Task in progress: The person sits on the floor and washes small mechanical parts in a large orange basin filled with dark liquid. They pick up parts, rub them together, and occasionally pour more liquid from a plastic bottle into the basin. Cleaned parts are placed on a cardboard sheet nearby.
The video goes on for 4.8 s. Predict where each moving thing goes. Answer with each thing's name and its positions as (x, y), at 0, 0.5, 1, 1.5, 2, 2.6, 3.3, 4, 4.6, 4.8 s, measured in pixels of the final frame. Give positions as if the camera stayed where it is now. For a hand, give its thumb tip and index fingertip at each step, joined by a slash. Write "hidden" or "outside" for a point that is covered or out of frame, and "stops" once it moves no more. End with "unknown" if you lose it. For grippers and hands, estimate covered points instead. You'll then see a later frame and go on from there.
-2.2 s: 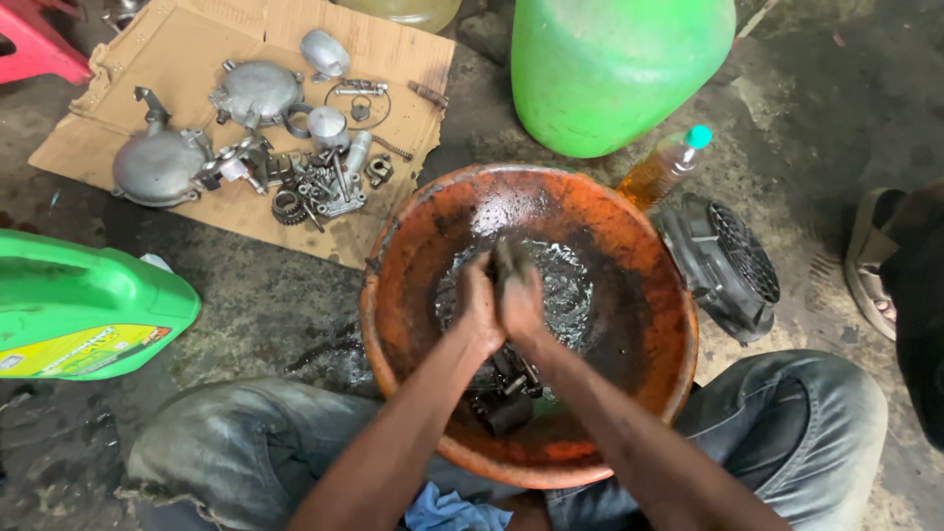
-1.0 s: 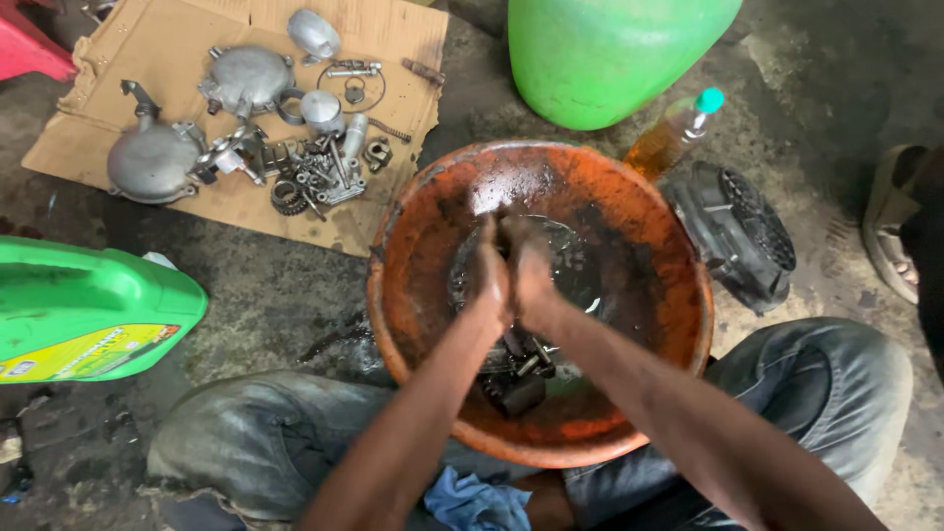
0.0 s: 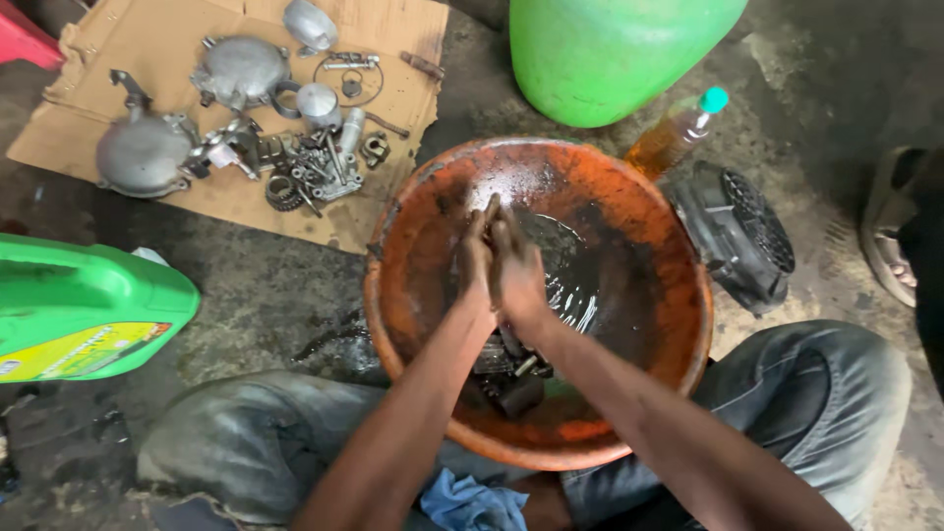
handful of small bolts and nuts: (493, 251) (501, 245) (491, 249) (485, 264) (515, 277) (510, 277) (511, 269) stops
left hand: (482, 215)/(513, 209) (477, 233)/(503, 211) (465, 220)/(503, 206) (461, 230)/(489, 220) (503, 244)/(534, 249) (512, 250)/(523, 254) (514, 231)/(531, 246) (515, 236)/(527, 242) (522, 232)/(531, 248) (522, 234)/(532, 249)
right hand: (514, 219)/(500, 225) (541, 204)/(527, 180) (564, 231)/(569, 235) (489, 233)/(482, 235) (532, 236)/(521, 224) (552, 244)/(532, 228) (571, 229)/(555, 204) (555, 225)/(541, 209) (550, 230)/(532, 215) (551, 235)/(541, 213)

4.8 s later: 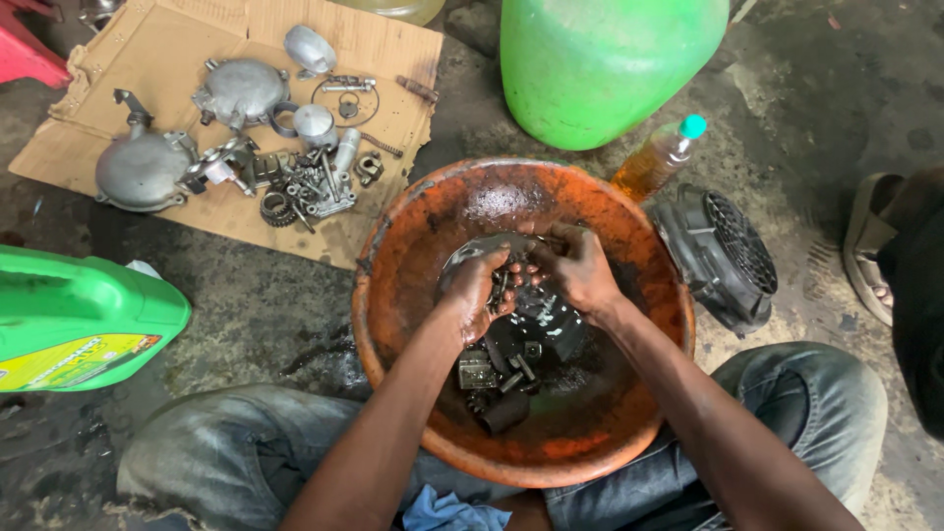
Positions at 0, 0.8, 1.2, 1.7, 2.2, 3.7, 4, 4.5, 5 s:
handful of small bolts and nuts: (499, 286) (487, 277) (477, 285) (486, 295) (487, 294) (472, 273) (473, 274) (482, 269) (482, 270)
flat square metal plate: (476, 369) (476, 369) (476, 369) (476, 369) (476, 369) (490, 338) (535, 281) (515, 251) (513, 250)
left hand: (505, 252)/(514, 266) (493, 237)/(501, 248) (483, 257)/(491, 269) (498, 272)/(500, 283) (496, 271)/(502, 273) (487, 243)/(486, 259) (488, 247)/(484, 254) (500, 245)/(502, 260) (486, 249)/(492, 258)
right hand: (533, 254)/(524, 232) (546, 267)/(537, 233) (533, 263)/(528, 259) (528, 274)/(514, 246) (527, 252)/(511, 247) (502, 376)/(483, 340) (555, 277)/(546, 258) (532, 261)/(531, 242) (523, 264)/(529, 234)

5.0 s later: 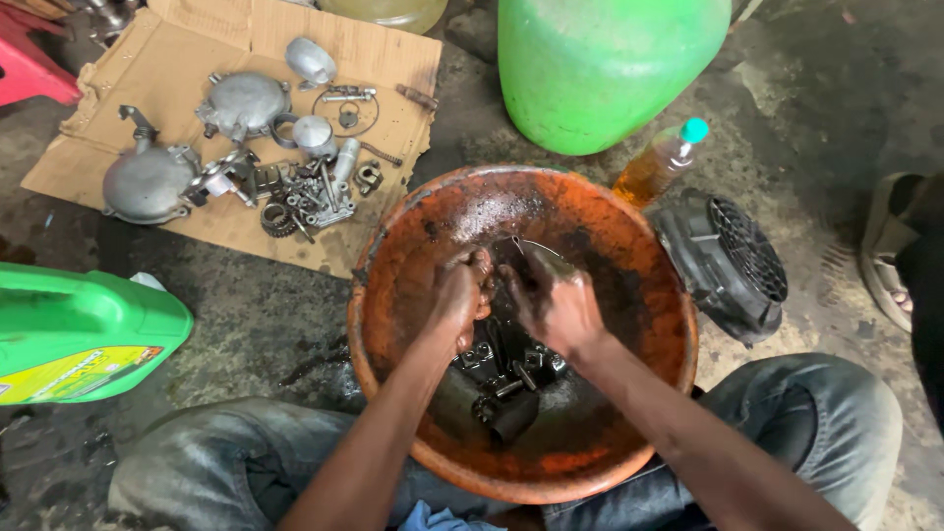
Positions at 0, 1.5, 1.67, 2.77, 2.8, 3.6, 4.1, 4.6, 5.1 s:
handful of small bolts and nuts: (478, 283) (471, 292) (473, 293) (485, 305) (489, 307) (477, 292) (476, 284) (477, 289) (473, 302)
flat square metal plate: (507, 263) (500, 286) (505, 278) (513, 276) (515, 269) (511, 267) (510, 268) (508, 273) (505, 280)
left hand: (482, 261)/(487, 271) (489, 268)/(495, 287) (495, 265)/(496, 287) (498, 286)/(505, 297) (500, 290)/(507, 299) (488, 266)/(489, 281) (492, 267)/(498, 267) (489, 267)/(492, 281) (488, 284)/(492, 287)
right hand: (515, 278)/(521, 248) (514, 275)/(519, 287) (515, 272)/(515, 275) (522, 266)/(530, 279) (523, 262)/(531, 275) (536, 260)/(535, 244) (537, 274)/(530, 260) (525, 277)/(520, 266) (559, 287)/(526, 261)

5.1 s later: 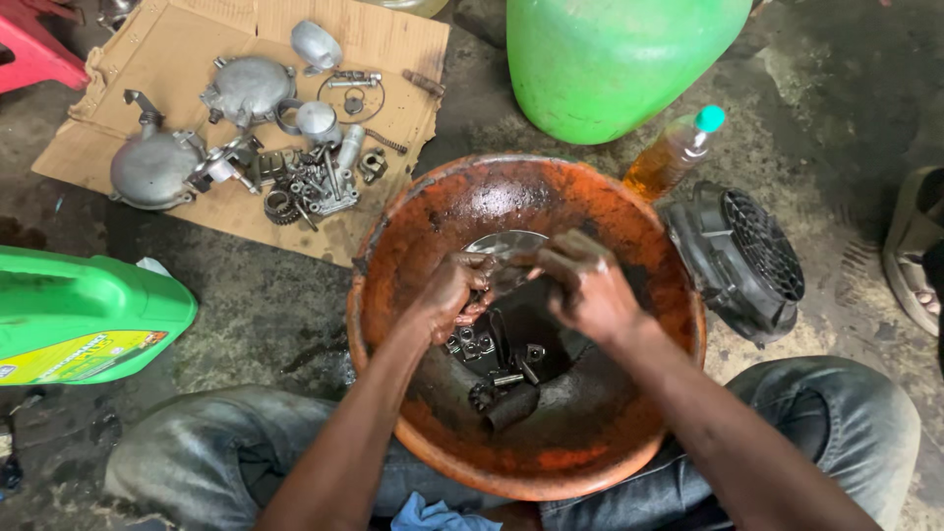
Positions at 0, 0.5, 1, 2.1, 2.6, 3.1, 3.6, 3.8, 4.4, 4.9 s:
handful of small bolts and nuts: (474, 292) (473, 294) (471, 287) (468, 280) (466, 278) (467, 280) (448, 273) (440, 267) (463, 285) (484, 279)
flat square metal plate: (506, 271) (516, 271) (516, 254) (482, 279) (482, 276) (487, 280) (526, 285) (502, 376) stops
left hand: (490, 274)/(492, 278) (497, 267)/(485, 282) (490, 262)/(496, 263) (454, 233)/(476, 246) (453, 246)/(466, 254) (455, 246)/(468, 252) (443, 241)/(459, 253) (428, 230)/(449, 242) (447, 247)/(473, 252) (478, 240)/(503, 252)
right hand: (561, 280)/(526, 252) (560, 269)/(542, 247) (542, 267)/(534, 261) (490, 270)/(493, 256) (484, 292)/(483, 266) (495, 297)/(487, 269) (535, 275)/(533, 285) (526, 320)/(528, 338) (478, 258)/(471, 256) (493, 242)/(480, 260)

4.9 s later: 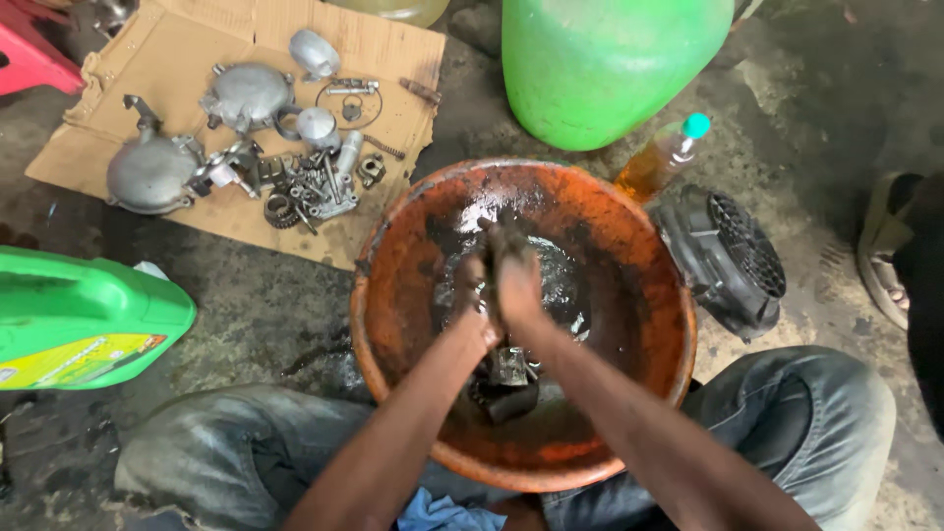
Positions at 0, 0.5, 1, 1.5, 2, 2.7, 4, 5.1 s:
handful of small bolts and nuts: (491, 274) (494, 275) (497, 275) (475, 262) (477, 256) (473, 263) (492, 275) (479, 278)
plastic bottle of amber liquid with teal cap: (658, 161) (658, 161) (658, 161) (658, 161) (658, 161) (670, 174) (600, 187) (613, 196)
left hand: (486, 236)/(511, 247) (488, 226)/(515, 234) (482, 247)/(503, 234) (461, 232)/(492, 217) (457, 231)/(488, 218) (457, 233)/(484, 228) (480, 249)/(505, 246) (469, 252)/(477, 259)
right hand: (500, 237)/(486, 256) (511, 237)/(493, 247) (511, 232)/(497, 229) (542, 278)/(543, 277) (548, 276)/(519, 254) (693, 183)/(658, 173) (606, 171)/(576, 169) (612, 188)/(602, 179)

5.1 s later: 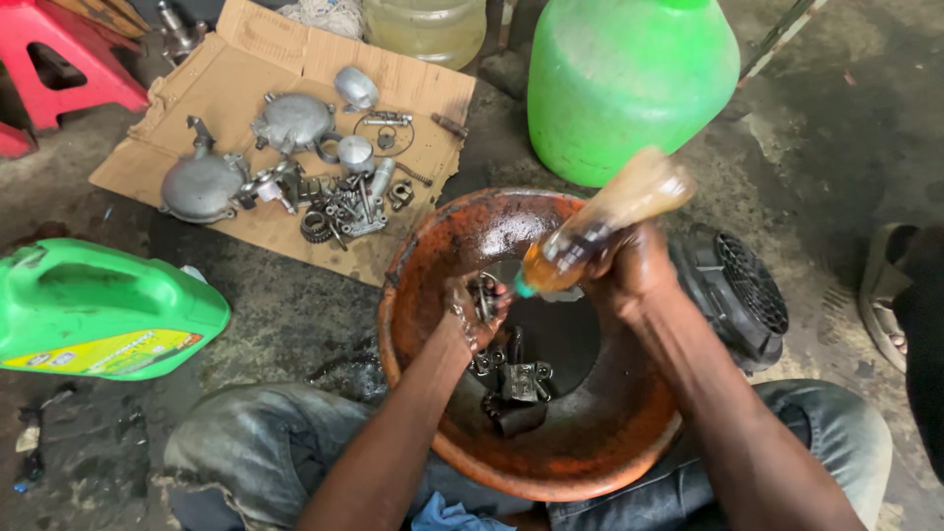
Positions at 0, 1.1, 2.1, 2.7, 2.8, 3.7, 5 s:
handful of small bolts and nuts: (484, 298) (489, 291) (517, 295) (525, 289) (525, 288) (513, 262) (479, 295)
plastic bottle of amber liquid with teal cap: (602, 224) (634, 214) (631, 223) (644, 216) (643, 211) (662, 193) (657, 190)
left hand: (476, 274)/(484, 281) (474, 273)/(500, 273) (521, 264)/(530, 280) (519, 253)/(536, 272) (517, 243)/(538, 260) (535, 222)/(525, 265) (483, 258)/(495, 290)
right hand: (602, 219)/(594, 210) (632, 217)/(621, 213) (631, 211)/(618, 194) (666, 190)/(635, 185) (675, 187)/(650, 178) (692, 180)/(663, 168) (584, 357)/(579, 344)

